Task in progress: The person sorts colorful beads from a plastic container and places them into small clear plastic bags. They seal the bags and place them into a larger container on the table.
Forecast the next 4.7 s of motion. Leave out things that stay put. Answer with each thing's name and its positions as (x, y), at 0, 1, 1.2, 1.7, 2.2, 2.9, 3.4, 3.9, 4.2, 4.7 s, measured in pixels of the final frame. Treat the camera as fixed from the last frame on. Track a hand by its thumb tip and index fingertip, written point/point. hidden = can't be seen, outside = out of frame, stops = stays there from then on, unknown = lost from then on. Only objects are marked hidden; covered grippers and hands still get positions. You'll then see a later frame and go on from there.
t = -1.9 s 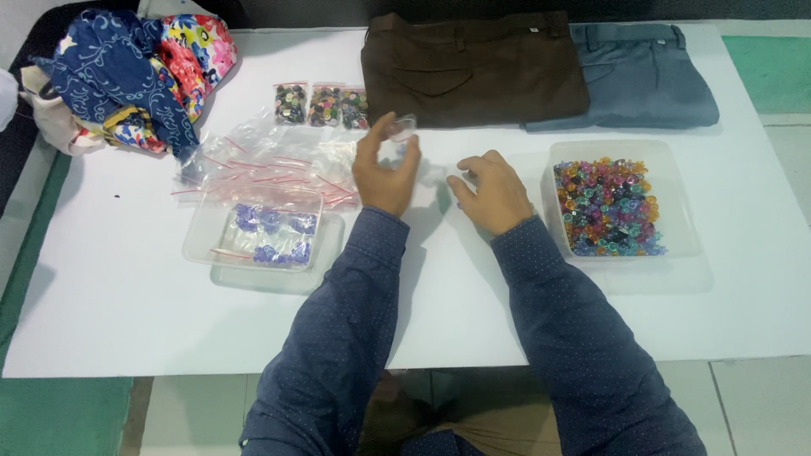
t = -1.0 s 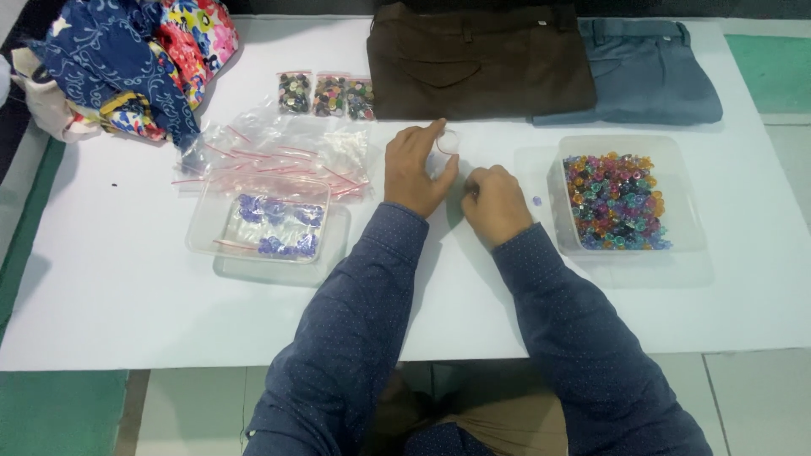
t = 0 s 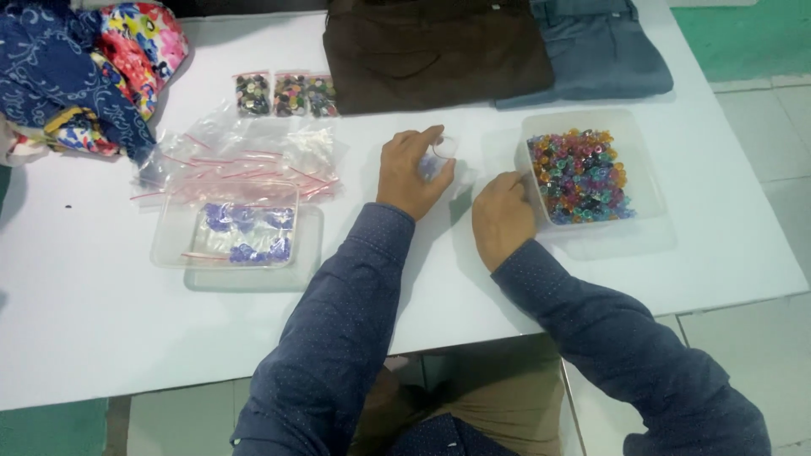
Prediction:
small clear zip bag of purple beads: (436, 158) (405, 142) (407, 145) (425, 150) (417, 157) (412, 167) (240, 215) (215, 235) (222, 241) (269, 236)
left hand: (451, 161)/(443, 128) (419, 140)/(402, 114) (425, 145)/(405, 116) (425, 138)/(406, 130) (421, 146)/(417, 141) (408, 164)/(399, 145) (208, 214)/(198, 192) (176, 237)/(167, 227) (189, 243)/(189, 243) (248, 226)/(229, 222)
right hand: (499, 203)/(508, 184) (449, 142)/(449, 133) (428, 170)/(433, 137) (435, 145)/(431, 149) (417, 186)/(409, 157) (406, 172)/(406, 172) (235, 178)/(241, 174) (207, 214)/(213, 214) (209, 220)/(218, 217) (292, 197)/(298, 185)

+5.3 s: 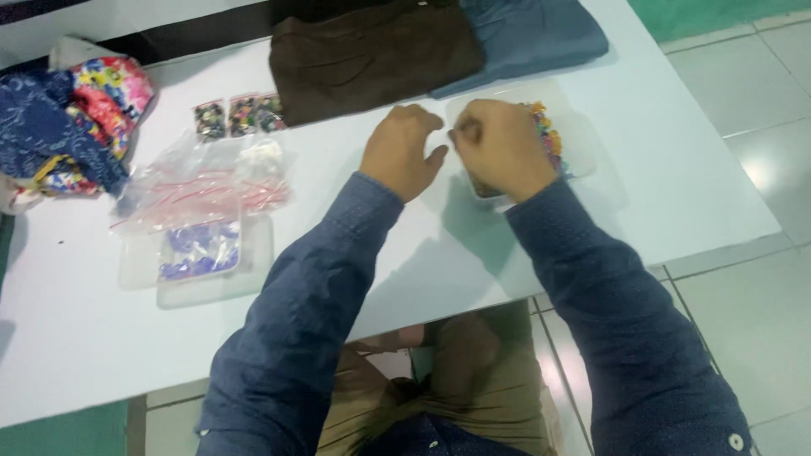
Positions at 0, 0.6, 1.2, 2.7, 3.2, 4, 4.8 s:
left hand: (437, 146)/(437, 123) (497, 153)/(498, 146) (464, 136)/(479, 133) (483, 144)/(496, 134) (465, 125)/(481, 108) (497, 158)/(506, 155) (483, 130)/(494, 128)
right hand: (458, 133)/(458, 130) (539, 151)/(526, 138) (504, 153)/(494, 142) (521, 153)/(514, 146) (502, 157)/(494, 155) (553, 137)/(532, 131) (521, 153)/(508, 149)

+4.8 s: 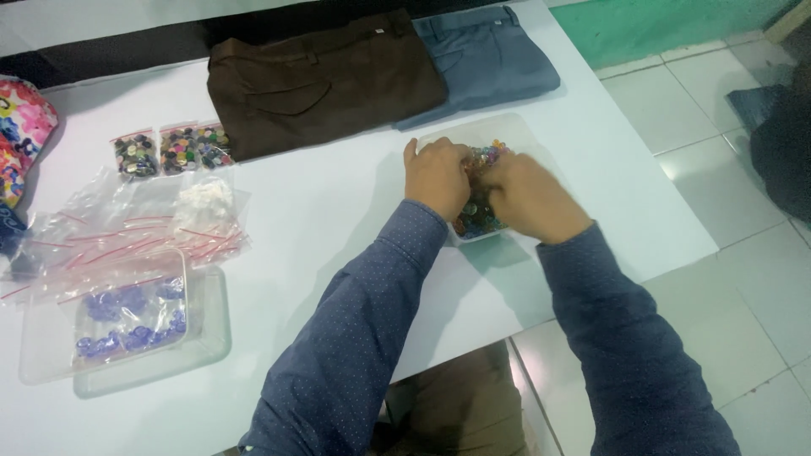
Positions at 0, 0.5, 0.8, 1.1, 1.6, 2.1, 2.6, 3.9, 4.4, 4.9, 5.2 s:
left hand: (457, 167)/(467, 164) (467, 183)/(480, 173) (465, 177)/(466, 174) (459, 180)/(460, 176) (455, 181)/(467, 176) (456, 179)/(469, 168) (470, 158)/(486, 140) (302, 190)/(306, 172) (292, 185)/(290, 165) (302, 186)/(304, 180) (303, 187)/(301, 175)
right hand: (496, 190)/(481, 185) (520, 194)/(502, 198) (518, 167)/(505, 161) (498, 176)/(480, 160) (515, 186)/(502, 174) (502, 181)/(495, 176) (484, 166)/(478, 153) (322, 184)/(315, 180) (326, 183)/(315, 174) (317, 184)/(315, 179) (328, 180)/(324, 176)

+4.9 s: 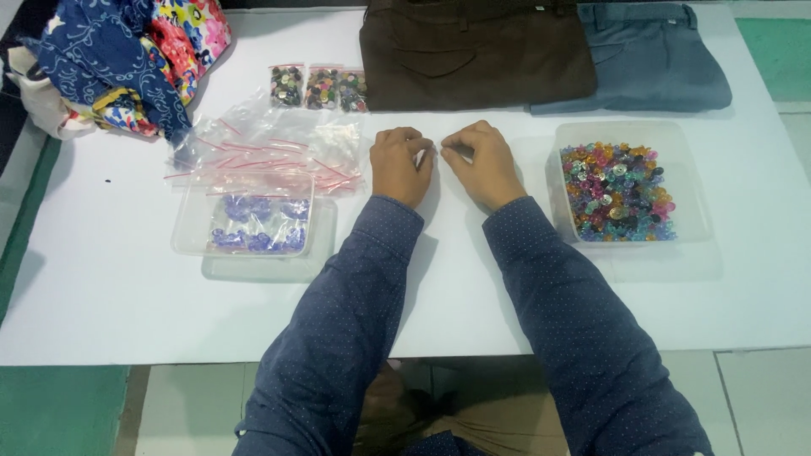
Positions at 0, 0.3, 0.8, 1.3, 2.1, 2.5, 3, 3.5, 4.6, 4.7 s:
left hand: (427, 152)/(430, 146) (427, 153)/(429, 141) (522, 156)/(542, 143) (633, 177)/(656, 157) (594, 180)/(597, 174) (583, 179)/(591, 173) (630, 171)/(647, 149) (572, 165)/(579, 153) (577, 179)/(592, 173) (585, 180)/(597, 175)
right hand: (446, 152)/(444, 147) (457, 151)/(454, 147) (543, 161)/(536, 150) (683, 200)/(669, 192) (666, 186)/(664, 185) (649, 169)/(646, 162) (660, 167)/(652, 160) (589, 225)/(594, 208) (648, 175)/(638, 164) (646, 173)/(638, 163)

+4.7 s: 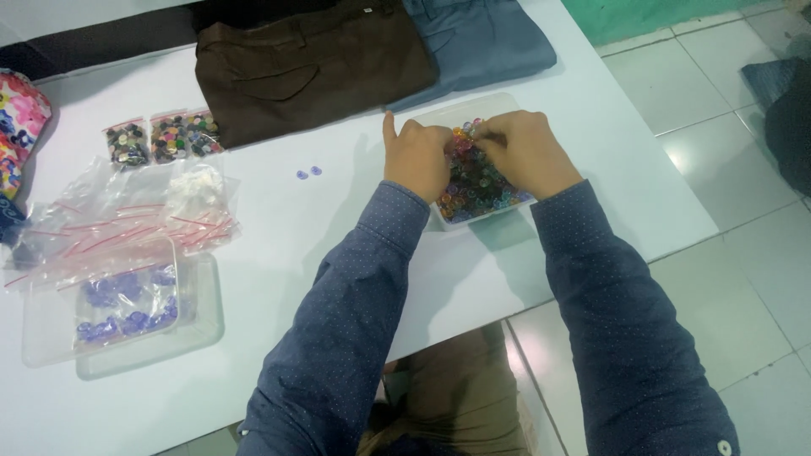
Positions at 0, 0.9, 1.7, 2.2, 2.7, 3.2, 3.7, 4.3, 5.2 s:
left hand: (439, 161)/(448, 154) (434, 156)/(440, 154) (451, 151)/(447, 151) (440, 171)/(450, 171) (444, 156)/(454, 157) (449, 152)/(456, 146) (455, 148)/(463, 142) (442, 152)/(448, 142) (443, 157)/(452, 155)
right hand: (484, 142)/(476, 134) (496, 133)/(487, 129) (522, 140)/(504, 121) (490, 164)/(477, 155) (502, 150)/(492, 141) (491, 150)/(483, 143) (483, 155)/(471, 140) (486, 149)/(476, 142) (480, 157)/(473, 148)

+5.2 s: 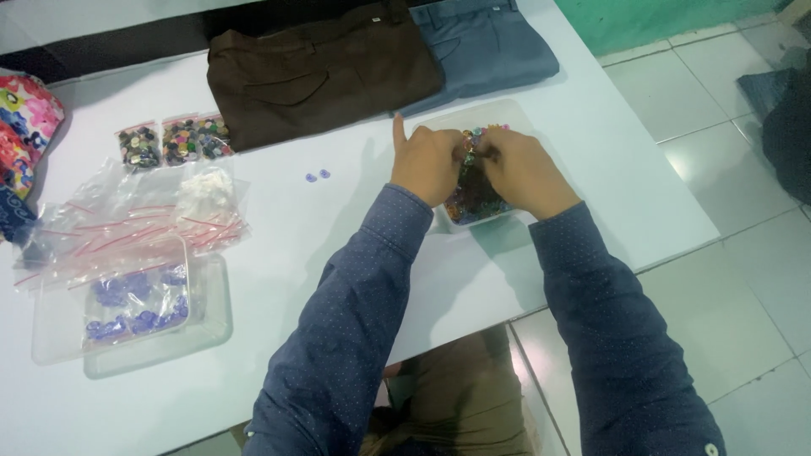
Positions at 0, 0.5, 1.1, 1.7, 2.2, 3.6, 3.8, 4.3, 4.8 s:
purple bead: hidden (469, 145) (338, 181) (323, 180) (316, 180) hidden (330, 183) stops
left hand: (451, 161)/(459, 159) (456, 155)/(463, 141) (315, 188)/(314, 183) (308, 193)/(309, 185) (310, 192)/(307, 185) (348, 175)/(356, 158) (441, 169)/(449, 151) (471, 189)/(480, 177) (459, 174)/(470, 158)
right hand: (487, 161)/(480, 152) (472, 155)/(468, 139) (342, 187)/(333, 176) (326, 187)/(320, 180) (324, 185)/(321, 178) (365, 177)/(355, 169) (472, 155)/(460, 149) (535, 170)/(519, 169) (504, 164)/(498, 151)

